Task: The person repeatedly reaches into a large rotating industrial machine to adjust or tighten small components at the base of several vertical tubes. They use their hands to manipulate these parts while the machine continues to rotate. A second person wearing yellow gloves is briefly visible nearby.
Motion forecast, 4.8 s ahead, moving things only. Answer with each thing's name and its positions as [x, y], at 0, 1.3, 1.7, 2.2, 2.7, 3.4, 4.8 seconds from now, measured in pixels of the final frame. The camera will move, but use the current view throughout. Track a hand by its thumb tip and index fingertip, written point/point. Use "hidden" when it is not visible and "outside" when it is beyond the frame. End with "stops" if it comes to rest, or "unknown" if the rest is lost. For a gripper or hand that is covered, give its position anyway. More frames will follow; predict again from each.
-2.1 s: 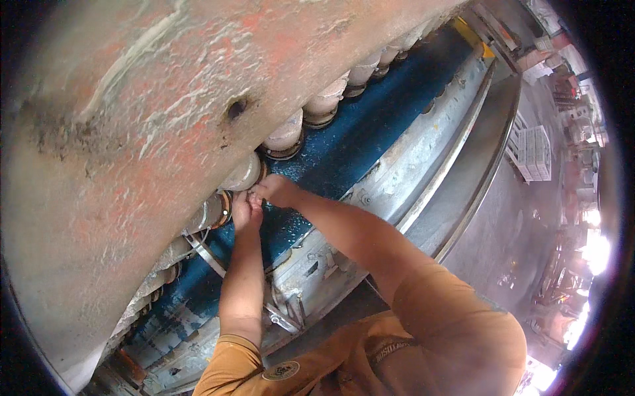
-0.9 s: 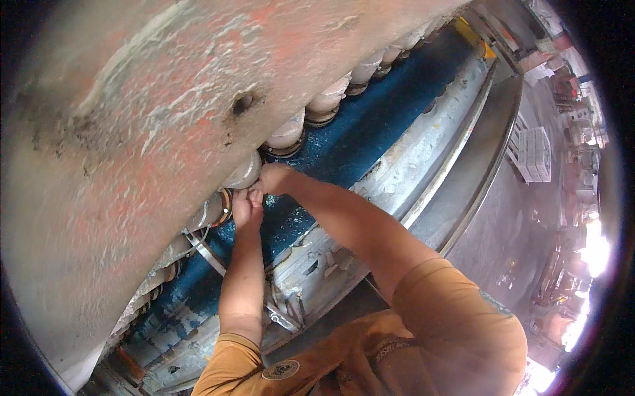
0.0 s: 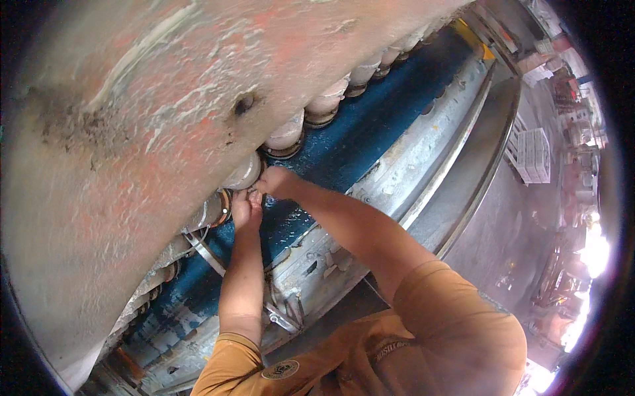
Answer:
right hand: [255, 188]/[262, 184] [252, 191]/[258, 185] [249, 198]/[252, 196] [260, 194]/[263, 192] [249, 190]/[252, 188] [250, 202]/[251, 193] [256, 194]/[258, 191]

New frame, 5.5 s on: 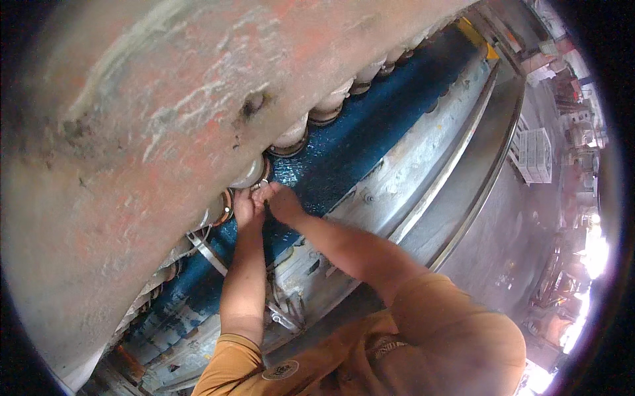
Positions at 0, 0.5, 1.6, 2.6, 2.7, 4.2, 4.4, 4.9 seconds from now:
round dark metal disc: hidden hidden hidden [256, 181] [256, 181] [280, 269] [277, 288] [266, 332]
small metal wrench: [261, 184] hidden hidden hidden hidden [376, 237] [373, 240] [339, 217]
left hand: [249, 184]/[249, 174] [248, 185]/[244, 177] [244, 183]/[249, 181] [232, 184]/[240, 175] [229, 184]/[238, 175] [282, 290]/[274, 275] [283, 307]/[272, 293] [283, 343]/[270, 338]
right hand: [263, 192]/[263, 191] [257, 186]/[259, 183] [257, 194]/[256, 190] [263, 186]/[262, 164] [265, 187]/[263, 164] [369, 249]/[376, 247] [366, 250]/[371, 247] [336, 227]/[343, 220]

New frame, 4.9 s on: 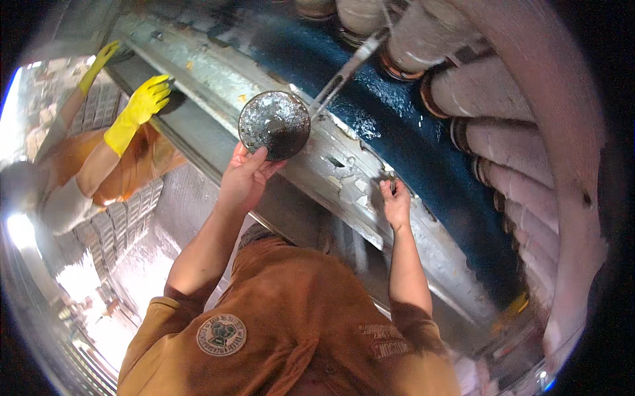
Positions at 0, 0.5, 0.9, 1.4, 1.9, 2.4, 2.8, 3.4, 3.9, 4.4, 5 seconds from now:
round dark metal disc: [274, 126] [227, 153] [226, 168] [228, 167] [230, 169] stops
small metal wrench: [392, 185] [394, 178] [399, 174] [396, 176] [395, 176] [393, 176] [392, 174] [409, 153] [410, 132] [414, 123] hidden
left hand: [265, 148]/[265, 131] [222, 176]/[220, 162] [221, 188]/[218, 173] [220, 187]/[221, 174] stops
right hand: [383, 182]/[388, 189] [385, 178]/[386, 182] [389, 172]/[390, 177] [387, 174]/[387, 175] [384, 174]/[386, 176] [384, 175]/[385, 179] [382, 172]/[384, 174] [400, 148]/[404, 147] [433, 108]/[428, 106] [432, 100]/[430, 101] [426, 101]/[435, 103]

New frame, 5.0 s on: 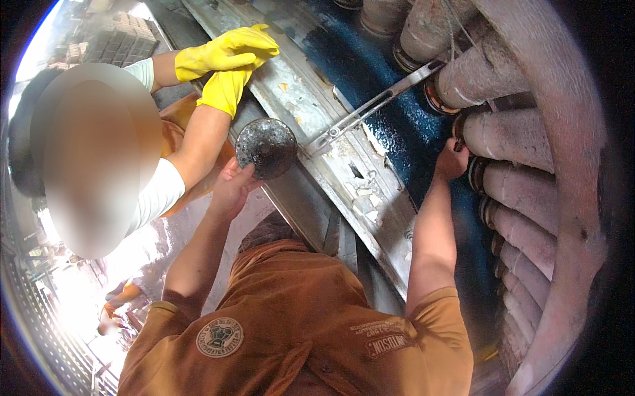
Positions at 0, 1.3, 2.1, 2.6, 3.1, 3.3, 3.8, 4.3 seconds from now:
round dark metal disc: [266, 148] [304, 162] [298, 159] [298, 159] [299, 159] [303, 160] stops
left hand: [251, 166]/[254, 153] [277, 174]/[280, 168] [285, 173]/[288, 161] [285, 173]/[289, 160] [289, 173]/[292, 162] [292, 174]/[294, 163] stops
right hand: [454, 138]/[460, 142] [296, 175]/[297, 165] [296, 172]/[300, 163] [297, 175]/[301, 163] [300, 178]/[305, 166] [300, 179]/[306, 168] [300, 178]/[306, 172] [307, 167]/[302, 184]

